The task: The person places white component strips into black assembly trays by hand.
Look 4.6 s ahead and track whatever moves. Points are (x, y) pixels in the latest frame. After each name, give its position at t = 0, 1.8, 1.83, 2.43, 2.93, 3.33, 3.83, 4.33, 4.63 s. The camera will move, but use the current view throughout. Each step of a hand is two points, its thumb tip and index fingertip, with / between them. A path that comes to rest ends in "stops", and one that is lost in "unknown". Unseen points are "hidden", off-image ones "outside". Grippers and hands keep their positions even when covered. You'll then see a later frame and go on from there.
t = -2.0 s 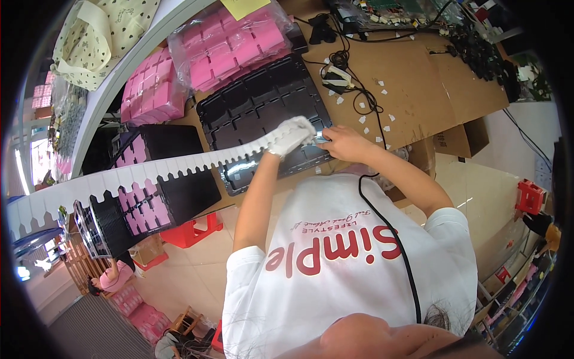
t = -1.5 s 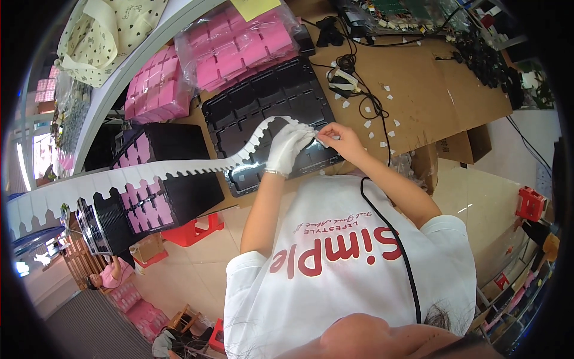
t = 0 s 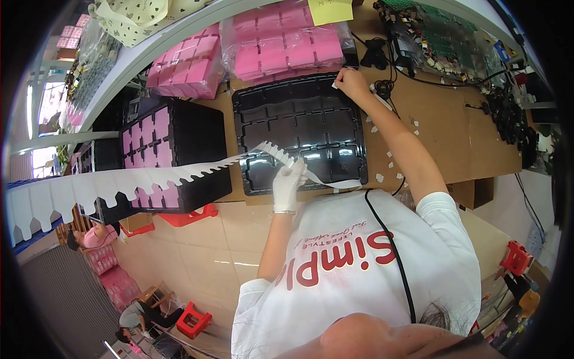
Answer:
long white notched component strip: (260, 149) (189, 178) (189, 176) (232, 186) stops
pink slotted foam sheet: (283, 41) (283, 46) (284, 45) (291, 73) (300, 126) (301, 130) stops
left hand: (301, 161)/(301, 166) (242, 176)/(236, 165) (239, 165)/(232, 156) (239, 103)/(243, 100) (254, 165)/(251, 175) (251, 175)/(248, 176) (263, 117)/(255, 103) (268, 170)/(266, 152) (252, 187)/(248, 177)
right hand: (335, 83)/(339, 80) (296, 51)/(301, 47) (294, 46)/(299, 43) (332, 87)/(340, 79) (348, 157)/(356, 160) (349, 160)/(357, 162) (332, 101)/(335, 87) (346, 162)/(342, 149) (356, 175)/(353, 158)

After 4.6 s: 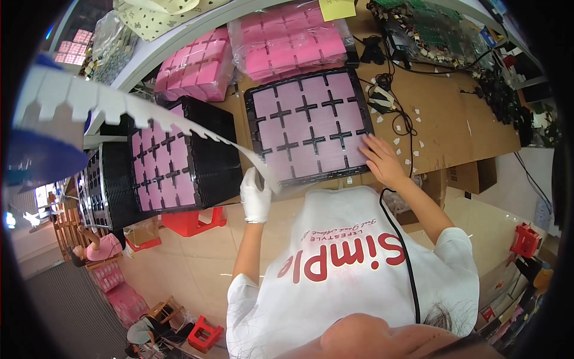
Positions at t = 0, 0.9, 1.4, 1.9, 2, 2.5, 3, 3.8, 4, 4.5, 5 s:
long white notched component strip: (197, 130) (197, 130) (197, 130) (197, 130) (197, 130) (302, 118) (259, 123) (239, 129) (236, 131) (252, 133) (257, 136)
black plastic assembly tray: (309, 127) (261, 128) (168, 156) (161, 162) stops
pink slotted foam sheet: (309, 127) (263, 123) (167, 155) (161, 162) stops
left hand: (266, 184)/(261, 175) (204, 172)/(194, 164) (137, 198)/(132, 198) (208, 181)/(187, 163) (203, 183)/(179, 172) (303, 167)/(299, 166) (284, 161)/(286, 161) (268, 163)/(270, 164) (268, 163)/(270, 163) (264, 172)/(266, 175) (258, 177)/(256, 173)
right hand: (367, 162)/(363, 145) (391, 136)/(395, 118) (386, 138)/(388, 123) (374, 144)/(375, 126) (367, 144)/(368, 126) (317, 173)/(312, 163) (297, 172)/(298, 170) (264, 98)/(267, 95) (264, 99)/(266, 95) (278, 153)/(278, 156) (278, 171)/(278, 169)

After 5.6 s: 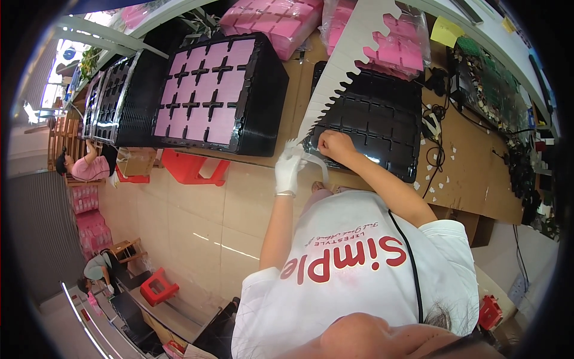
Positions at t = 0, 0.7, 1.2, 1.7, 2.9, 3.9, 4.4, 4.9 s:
long white notched component strip: (314, 112) (304, 106) (286, 108) (292, 107) (341, 107) (352, 113) (342, 111) (342, 112)
left hand: (300, 148)/(299, 146) (336, 137)/(334, 134) (328, 136)/(327, 135) (330, 136)/(324, 136) (349, 145)/(345, 151) (348, 149)/(345, 154) (336, 152)/(334, 150) (333, 151)/(331, 150)
right hand: (322, 145)/(325, 144) (347, 148)/(350, 146) (403, 97)/(406, 97) (402, 100)/(405, 100) (393, 162)/(397, 161) (403, 168)/(404, 166) (400, 173)/(406, 170) (393, 169)/(395, 169)

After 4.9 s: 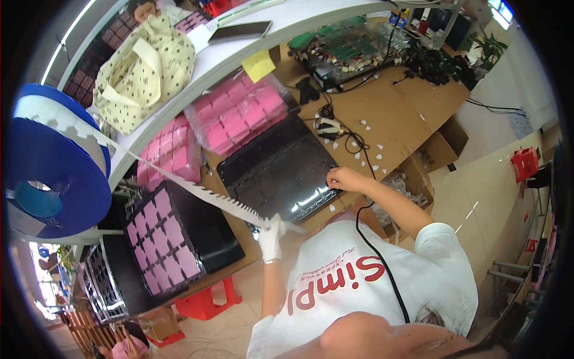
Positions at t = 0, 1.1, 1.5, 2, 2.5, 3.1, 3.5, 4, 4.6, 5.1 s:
long white notched component strip: (229, 205) (191, 231) (178, 219) (180, 204) stops
pink slotted foam sheet: (240, 108) (240, 108) (240, 108) (238, 114) (238, 113) (236, 113) (245, 121) (269, 165) (281, 177) (280, 176)
left hand: (278, 217)/(277, 217) (281, 247)/(275, 249) (252, 229)/(243, 226) (236, 162)/(242, 165) (230, 150)/(238, 151) (232, 142)/(241, 143) (235, 166)/(224, 153) (249, 209)/(253, 225) (262, 222)/(258, 235) (239, 177)/(232, 174)
right hand: (331, 186)/(333, 185) (260, 116)/(256, 113) (258, 124)/(254, 121) (253, 115)/(252, 112) (261, 123)/(258, 118) (251, 102)/(253, 98) (275, 123)/(277, 108) (326, 171)/(328, 169) (337, 180)/(342, 180) (296, 139)/(292, 128)

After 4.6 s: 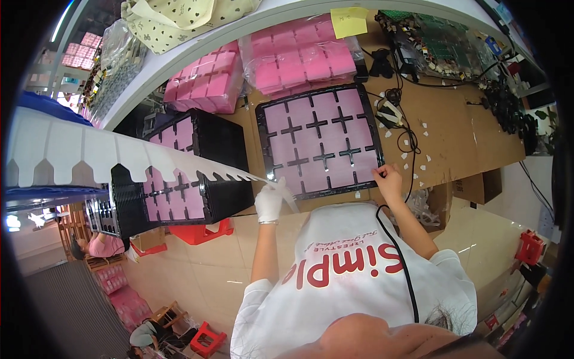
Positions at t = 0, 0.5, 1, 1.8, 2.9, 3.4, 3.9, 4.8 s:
long white notched component strip: (206, 168) (206, 168) (206, 168) (206, 168) (206, 168) (206, 168) (245, 160) (226, 211)
black plastic assembly tray: (320, 141) (320, 141) (320, 141) (326, 141) (170, 172) stops
pink slotted foam sheet: (320, 141) (320, 141) (320, 141) (326, 139) (169, 172) stops
left hand: (284, 179)/(274, 189) (277, 126)/(271, 121) (289, 166)/(283, 150) (276, 179)/(271, 176) (221, 193)/(203, 171) (251, 184)/(230, 165) (289, 169)/(290, 174) (276, 175)/(277, 180)
right hand: (374, 170)/(379, 172) (353, 112)/(353, 98) (367, 145)/(363, 134) (382, 154)/(389, 145) (380, 153)/(378, 142) (356, 151)/(352, 143) (302, 186)/(303, 183) (275, 115)/(278, 111)

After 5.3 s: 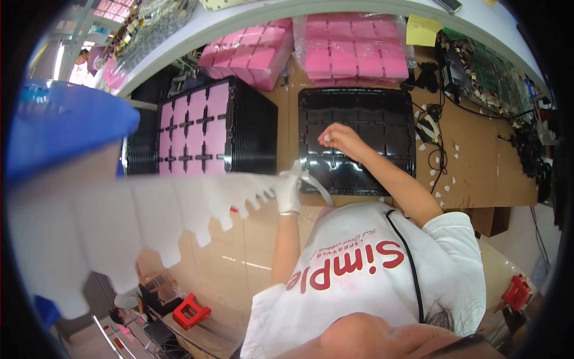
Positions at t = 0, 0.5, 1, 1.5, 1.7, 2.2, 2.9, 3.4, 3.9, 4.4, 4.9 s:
long white notched component strip: (247, 188) (265, 161) (239, 187) (241, 189) (285, 166) (335, 123) (302, 162) (334, 141) (360, 165) (320, 174) (308, 167)
left hand: (297, 163)/(300, 168) (300, 169)/(299, 175) (297, 173)/(296, 180) (306, 170)/(305, 173) (323, 163)/(323, 164) (338, 142)/(337, 148) (333, 141)/(332, 147) (349, 151)/(346, 159) (351, 161)/(345, 165) (342, 168)/(335, 173) (327, 172)/(323, 172)
right hand: (326, 136)/(323, 135) (315, 179)/(316, 176) (319, 168)/(321, 166) (332, 167)/(330, 165) (329, 169)/(329, 166) (360, 152)/(363, 150) (392, 104)/(397, 104) (363, 156)/(361, 156) (364, 180)/(365, 178) (397, 168)/(401, 168) (417, 177)/(418, 176)

